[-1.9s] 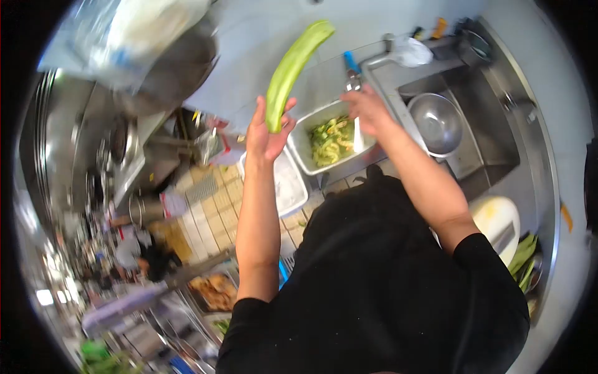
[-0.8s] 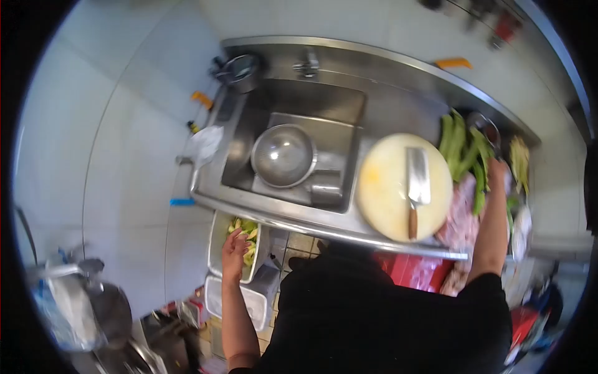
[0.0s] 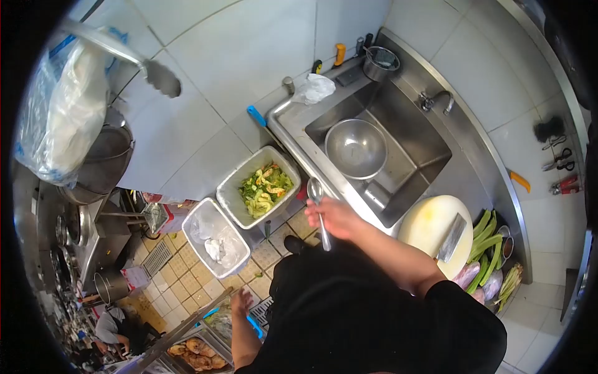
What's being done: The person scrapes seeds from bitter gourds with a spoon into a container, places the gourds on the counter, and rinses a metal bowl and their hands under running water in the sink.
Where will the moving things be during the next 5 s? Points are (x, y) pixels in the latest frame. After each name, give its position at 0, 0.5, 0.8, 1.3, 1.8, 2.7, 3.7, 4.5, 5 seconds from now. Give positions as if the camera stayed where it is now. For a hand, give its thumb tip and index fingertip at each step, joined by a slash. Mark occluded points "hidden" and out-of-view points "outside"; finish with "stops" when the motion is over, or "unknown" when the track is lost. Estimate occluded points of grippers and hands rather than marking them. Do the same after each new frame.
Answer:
metal spoon: (320, 213) (377, 113) (378, 63) hidden hidden hidden hidden hidden hidden
left hand: (242, 288)/(246, 289) (243, 303)/(247, 302) (245, 306)/(250, 306) (259, 324)/(262, 325) (272, 316)/(274, 317) (267, 311)/(270, 313) (255, 296)/(258, 299) (295, 320)/(293, 322) (251, 293)/(247, 295)
right hand: (315, 205)/(312, 205) (379, 120)/(375, 118) (383, 58)/(380, 54) (381, 55)/(383, 60) (348, 109)/(351, 104) (302, 134)/(299, 117) (348, 116)/(353, 116) (374, 168)/(371, 173) (341, 137)/(342, 138)

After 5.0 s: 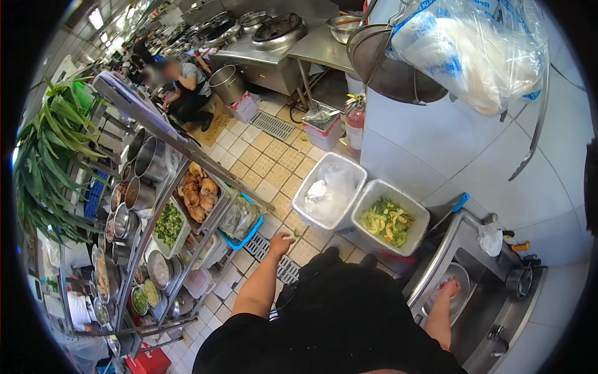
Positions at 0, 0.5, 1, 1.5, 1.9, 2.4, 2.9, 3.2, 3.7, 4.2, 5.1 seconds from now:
round steel bowl: (446, 293) (446, 293) (446, 293) (446, 293) (446, 293) (446, 293) (446, 293) (446, 293) (446, 293) (448, 307) (460, 330)
left hand: (294, 242)/(289, 237) (281, 267)/(280, 264) (299, 224)/(299, 224) (249, 270)/(248, 269) (241, 289)/(241, 292) (260, 272)/(256, 271) (275, 257)/(272, 253) (277, 254)/(274, 249) (272, 267)/(268, 266) (270, 262)/(265, 260) (268, 261)/(265, 261)
right hand: (457, 277)/(456, 278) (449, 320)/(447, 320) (468, 335)/(467, 332) (502, 327)/(499, 322) (498, 327)/(498, 320) (473, 339)/(473, 336) (468, 340)/(467, 339) (471, 341)/(470, 339) (446, 325)/(444, 324) (436, 329)/(435, 330) (467, 346)/(465, 351)

